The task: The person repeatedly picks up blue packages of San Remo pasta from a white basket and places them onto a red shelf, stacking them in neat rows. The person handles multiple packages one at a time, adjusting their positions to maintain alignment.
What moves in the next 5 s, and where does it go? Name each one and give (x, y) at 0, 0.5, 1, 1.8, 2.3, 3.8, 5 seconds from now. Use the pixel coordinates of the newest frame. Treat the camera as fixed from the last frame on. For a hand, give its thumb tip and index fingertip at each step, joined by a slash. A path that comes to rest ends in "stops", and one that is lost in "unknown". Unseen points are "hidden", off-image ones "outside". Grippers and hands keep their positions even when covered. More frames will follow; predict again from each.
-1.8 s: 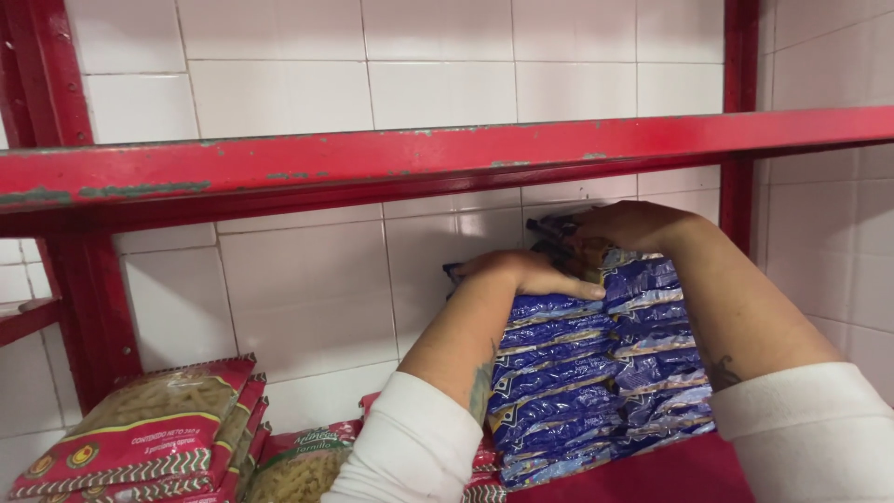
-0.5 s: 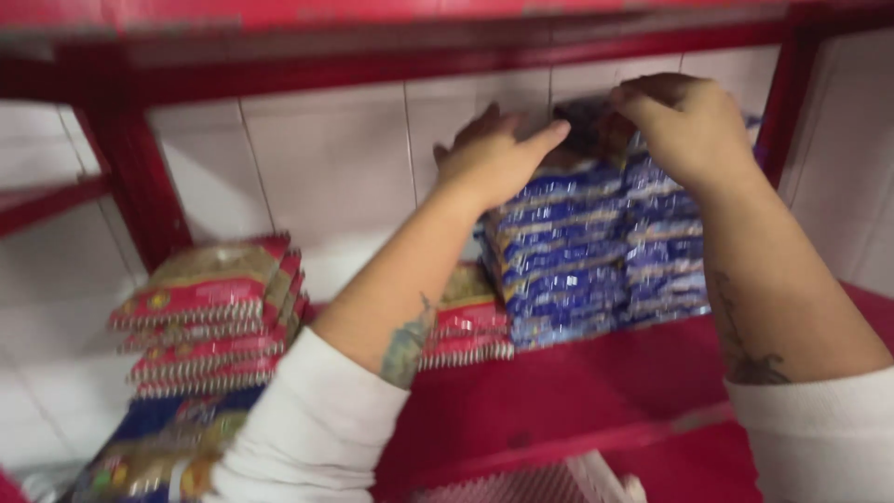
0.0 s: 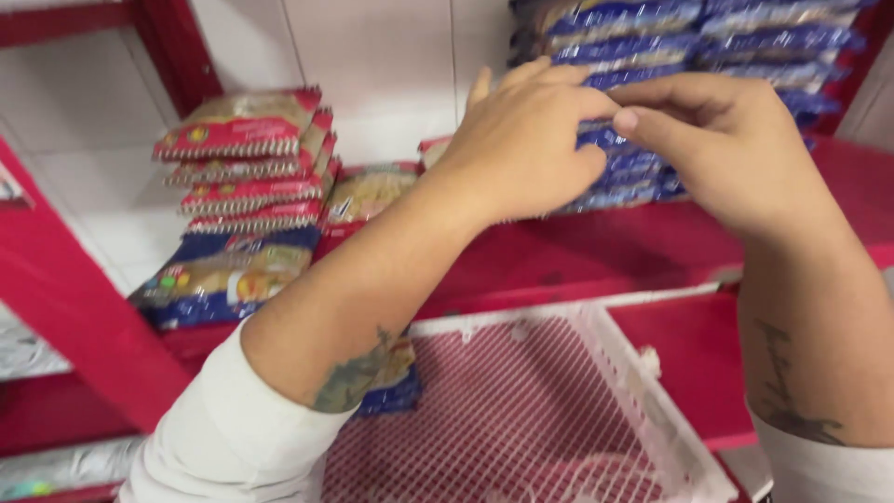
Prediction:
blue San Remo pasta package: (388, 377) (388, 377) (388, 377) (381, 347) (417, 367) (503, 422) (524, 463)
left hand: (596, 147)/(622, 118) (506, 401)/(507, 389) (432, 439)/(438, 421) (386, 376)/(388, 355) (416, 387)/(420, 370) (494, 449)/(476, 412) (512, 455)/(494, 429)
right hand: (617, 119)/(605, 103) (519, 389)/(509, 379) (439, 440)/(434, 410) (437, 425)/(438, 406) (457, 354)/(463, 387) (522, 390)/(524, 384) (555, 365)/(558, 373)

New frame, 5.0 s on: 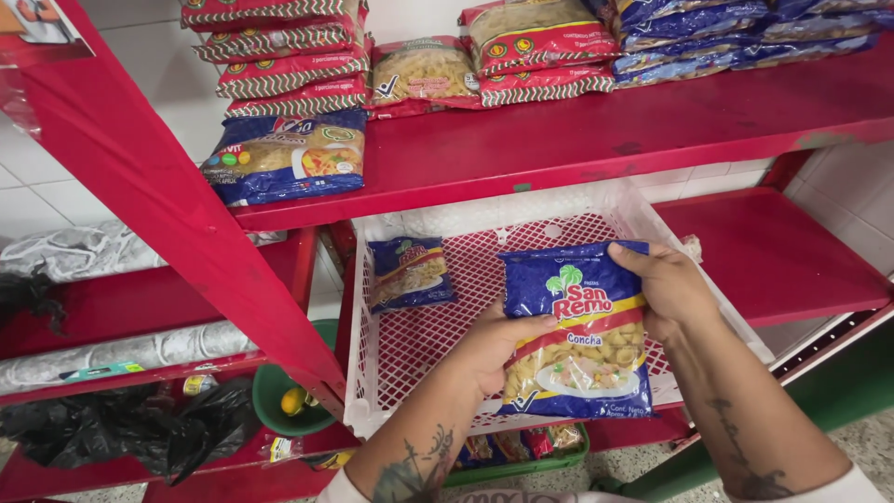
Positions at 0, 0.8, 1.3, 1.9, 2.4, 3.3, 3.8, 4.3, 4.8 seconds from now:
blue San Remo pasta package: (577, 331) (576, 320) (624, 346) (726, 280) (729, 154) outside outside outside outside
left hand: (564, 326)/(543, 307) (545, 295)/(534, 300) (612, 362)/(594, 329) (686, 274)/(662, 240) (682, 143)/(645, 77) outside outside outside outside
right hand: (602, 248)/(604, 256) (601, 362)/(596, 310) (679, 356)/(660, 320) (789, 276)/(743, 245) (802, 137)/(743, 108) outside outside outside outside

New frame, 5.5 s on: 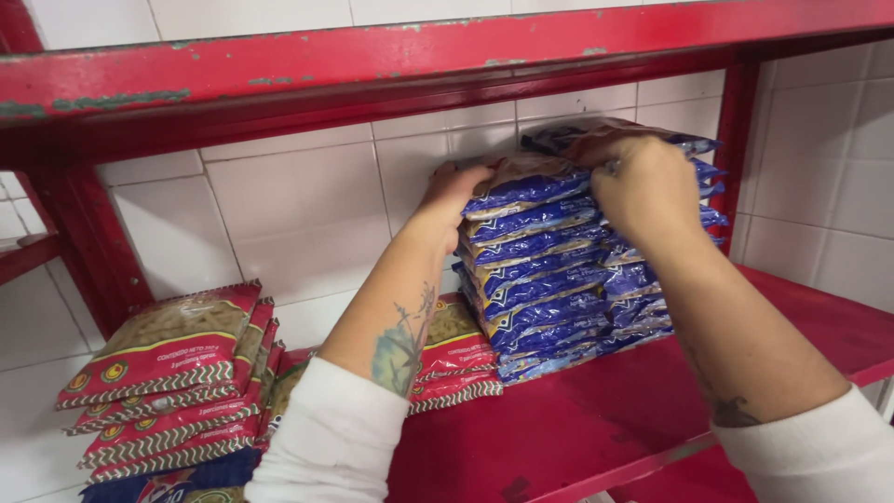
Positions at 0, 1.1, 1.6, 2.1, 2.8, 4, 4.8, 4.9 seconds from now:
left hand: (508, 168)/(484, 171) (580, 151)/(523, 151) (551, 147)/(524, 165) (606, 159)/(541, 164) (611, 175)/(547, 163) (576, 344)/(593, 264) (593, 356)/(596, 270) (602, 367)/(604, 283)
right hand: (598, 171)/(592, 162) (565, 147)/(564, 158) (581, 147)/(574, 162) (570, 140)/(567, 158) (562, 135)/(562, 140) (648, 200)/(684, 168) (639, 221)/(685, 183) (640, 249)/(672, 200)

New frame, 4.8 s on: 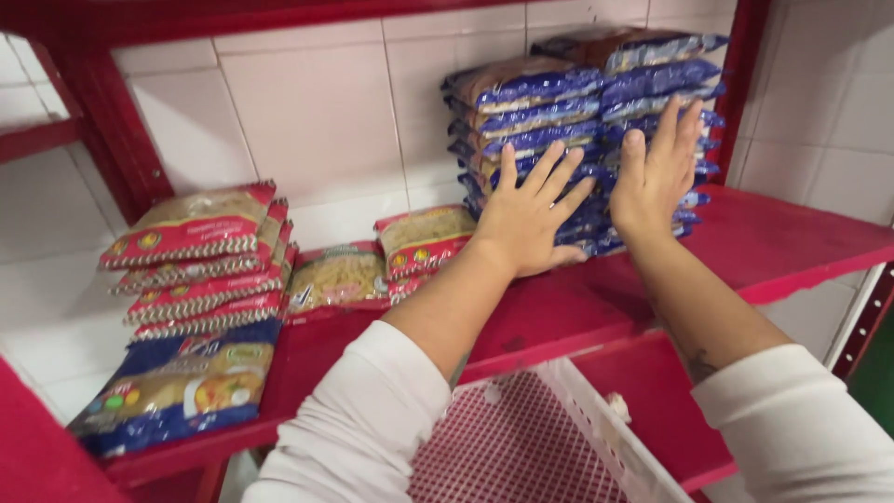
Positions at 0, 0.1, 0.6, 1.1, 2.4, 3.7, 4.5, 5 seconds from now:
blue San Remo pasta package: hidden hidden (331, 477) (331, 477) outside outside outside outside
left hand: (583, 259)/(591, 180) (590, 268)/(597, 191) (616, 389)/(623, 366) (452, 494)/(455, 485) outside/(442, 501) outside/(492, 502) (523, 475)/(503, 455) (467, 429)/(496, 452)
right hand: (633, 130)/(679, 95) (632, 149)/(665, 108) (647, 351)/(648, 268) outside/(476, 448) (463, 484)/(481, 467) (547, 476)/(546, 456) (564, 474)/(560, 493) (567, 470)/(568, 468)

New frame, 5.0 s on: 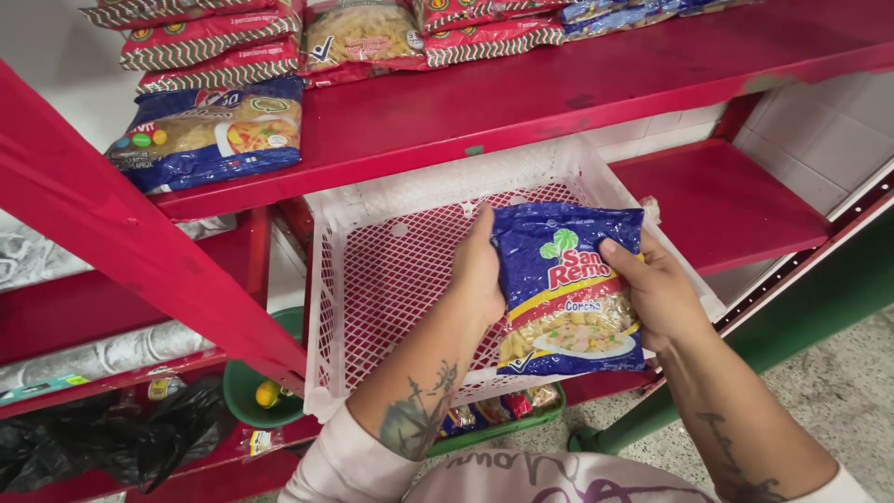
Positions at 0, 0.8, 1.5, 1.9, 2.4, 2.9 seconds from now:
blue San Remo pasta package: (568, 289) (552, 264) (651, 319) (832, 259) (772, 4) outside
left hand: (496, 200)/(522, 226) (535, 255)/(522, 256) (592, 267)/(576, 287) (670, 304)/(628, 206) (661, 23)/outside outside
right hand: (593, 239)/(592, 240) (597, 324)/(599, 296) (668, 309)/(641, 288) (764, 232)/(713, 206) outside/(756, 4) outside

